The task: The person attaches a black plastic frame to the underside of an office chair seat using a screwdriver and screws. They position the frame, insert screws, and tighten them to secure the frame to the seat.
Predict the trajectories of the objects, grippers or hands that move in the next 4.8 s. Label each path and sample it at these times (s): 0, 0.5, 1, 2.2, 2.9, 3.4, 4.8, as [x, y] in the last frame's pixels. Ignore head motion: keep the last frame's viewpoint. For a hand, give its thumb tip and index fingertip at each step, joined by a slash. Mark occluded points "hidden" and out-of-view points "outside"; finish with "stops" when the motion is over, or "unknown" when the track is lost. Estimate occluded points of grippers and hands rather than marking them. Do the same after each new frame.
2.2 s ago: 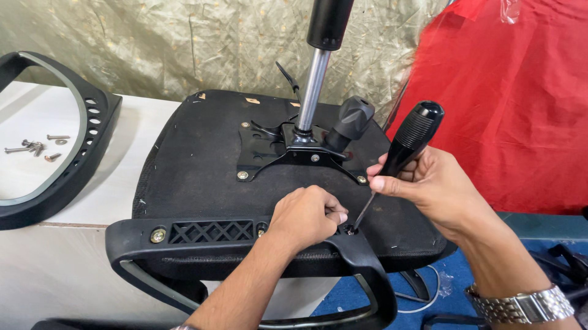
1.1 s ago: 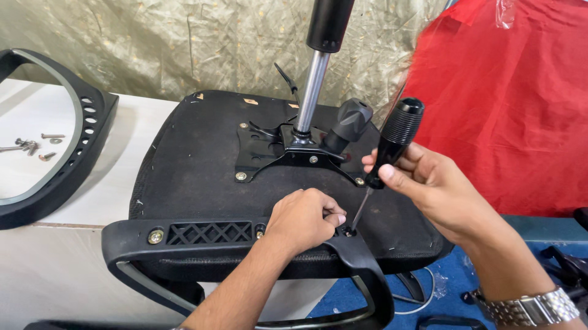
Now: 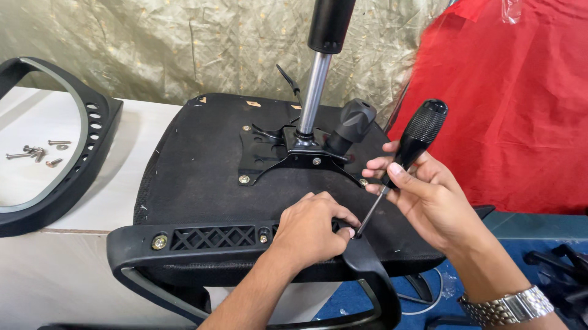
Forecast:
black-handled screwdriver: [409, 152] [395, 147] [394, 149] [392, 155] [404, 154] [407, 154] [352, 210]
left hand: [349, 234]/[356, 228] [360, 227]/[358, 225] [358, 226]/[357, 225] [356, 233]/[357, 231] [355, 234]/[357, 229] [355, 235]/[358, 229] [245, 208]/[232, 213]
right hand: [395, 164]/[384, 148] [384, 160]/[372, 142] [384, 162]/[376, 138] [378, 181]/[368, 160] [388, 182]/[378, 165] [386, 177]/[380, 162] [328, 251]/[364, 239]

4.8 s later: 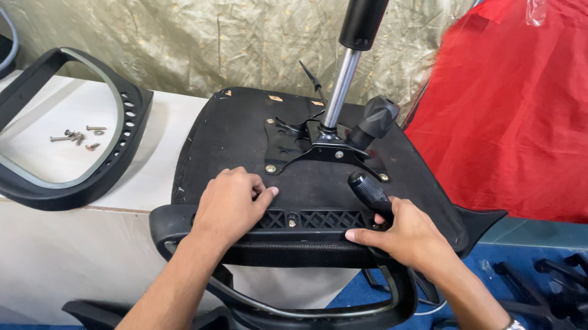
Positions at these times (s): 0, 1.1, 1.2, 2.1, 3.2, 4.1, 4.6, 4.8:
black-handled screwdriver: [375, 198] [421, 237] [424, 247] [416, 235] [419, 246] [430, 236] [473, 211] [465, 223]
black office chair seat with gas lift: [314, 171] [313, 176] [313, 174] [311, 173] [293, 180] [291, 181] [328, 180] [313, 180]
black plastic armrest frame: [289, 257] [320, 273] [330, 274] [351, 261] [395, 250] [412, 221] [435, 191] [417, 183]
left hand: [275, 192]/[261, 196] [294, 222]/[279, 228] [270, 205]/[257, 205] [259, 211]/[176, 192] [238, 197]/[241, 215] [186, 188]/[182, 199] [237, 219]/[199, 224] [207, 193]/[215, 213]
right hand: [351, 235]/[385, 226] [394, 239]/[431, 238] [399, 244]/[421, 264] [392, 232]/[390, 245] [387, 235]/[391, 257] [405, 247]/[426, 244] [445, 224]/[484, 241] [441, 229]/[466, 240]

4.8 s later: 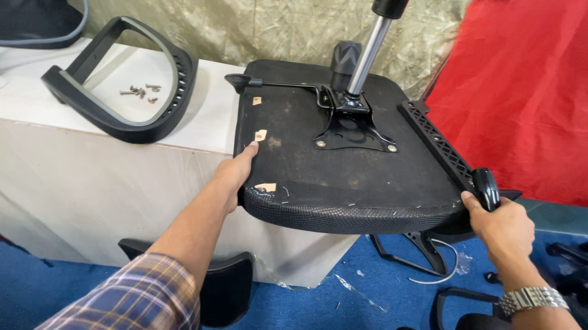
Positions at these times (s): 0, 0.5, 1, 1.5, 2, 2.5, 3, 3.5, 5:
black-handled screwdriver: [487, 192] [514, 178] [459, 199] [486, 187] [492, 174] [475, 200] [484, 199] [501, 197] [505, 185]
black office chair seat with gas lift: [345, 143] [362, 148] [346, 147] [363, 148] [362, 147] [364, 145] [367, 146] [367, 142] [356, 134]
black plastic armrest frame: [443, 152] [456, 142] [445, 134] [451, 127] [444, 114] [448, 109] [449, 109] [445, 100] [404, 81]
left hand: [254, 142]/[256, 164] [295, 173]/[277, 192] [267, 143]/[275, 159] [309, 156]/[312, 175] [316, 161]/[312, 174] [301, 142]/[292, 164] [301, 157]/[296, 173] [282, 122]/[271, 139] [265, 139]/[258, 156]
right hand: [463, 197]/[486, 210] [491, 185]/[512, 203] [437, 190]/[436, 199] [466, 181]/[469, 191] [471, 169]/[469, 180] [451, 198]/[452, 209] [463, 197]/[461, 207] [479, 198]/[474, 206] [489, 182]/[487, 196]

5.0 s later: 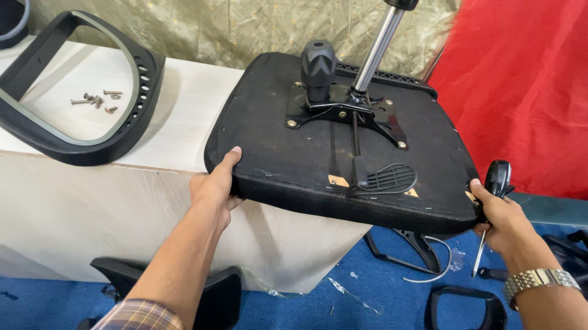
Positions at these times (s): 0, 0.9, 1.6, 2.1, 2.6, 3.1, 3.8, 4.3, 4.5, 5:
black-handled screwdriver: [495, 191] [476, 183] [384, 157] [334, 129] [346, 134] stops
black office chair seat with gas lift: [338, 138] [322, 136] [333, 139] [326, 134] stops
black plastic armrest frame: [388, 79] [377, 76] stops
black plastic armrest frame: [83, 90] [83, 90] [83, 90] [83, 90] [85, 85] [87, 88] [176, 70] [312, 137] [349, 173] [356, 255]
left hand: [238, 149]/[233, 166] [211, 149]/[203, 164] [225, 152]/[208, 142] [227, 152]/[217, 142] [121, 142]/[82, 152] [109, 123]/[112, 121] [113, 174]/[127, 147] [159, 216]/[180, 185] [188, 224]/[207, 191] [260, 241]/[257, 247]
right hand: [477, 182]/[476, 196] [453, 176]/[460, 190] [385, 174]/[385, 149] [356, 152]/[357, 142] [320, 117]/[314, 109] [275, 148]/[268, 144] [376, 54]/[353, 90] [471, 76]/[443, 105] [512, 131]/[474, 153] [476, 235]/[458, 217]

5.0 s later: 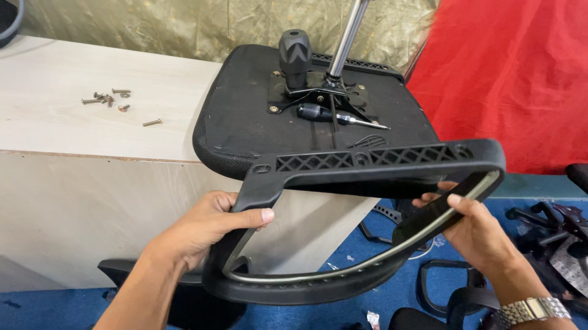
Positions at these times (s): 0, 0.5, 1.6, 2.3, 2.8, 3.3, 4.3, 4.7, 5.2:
black plastic armrest frame: [354, 218] [359, 220] [352, 202] [347, 195] [355, 192] [358, 192] [355, 190] [352, 187] [353, 185]
left hand: [265, 216]/[262, 224] [302, 213]/[290, 225] [313, 188]/[285, 193] [317, 174]/[285, 154] [321, 186]/[295, 154] [320, 187]/[299, 157] [321, 189]/[301, 158] [323, 188]/[304, 155] [327, 188]/[309, 156]
right hand: [454, 197]/[438, 186] [440, 232]/[430, 218] [432, 198]/[424, 195] [438, 190]/[432, 181] [443, 188]/[436, 180] [448, 185]/[469, 153] [390, 176]/[401, 148] [394, 175]/[407, 149] [398, 175]/[408, 151]

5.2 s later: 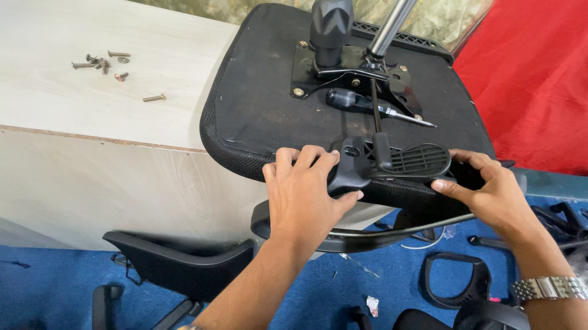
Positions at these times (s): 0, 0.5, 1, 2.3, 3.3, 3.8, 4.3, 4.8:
black plastic armrest frame: [384, 192] [386, 192] [382, 197] [387, 207] [388, 200] [383, 205] [385, 214] [385, 214]
left hand: [355, 197]/[338, 157] [357, 197]/[337, 159] [355, 200]/[336, 159] [351, 203]/[330, 163] [349, 202]/[328, 165] [342, 198]/[325, 163] [300, 155]/[301, 148] [304, 158]/[303, 150]
right hand: [435, 184]/[450, 155] [436, 184]/[451, 155] [539, 181]/[534, 174] [510, 179]/[505, 182] [513, 178]/[507, 180] [487, 154]/[501, 143] [397, 137]/[397, 116] [391, 138]/[394, 118]

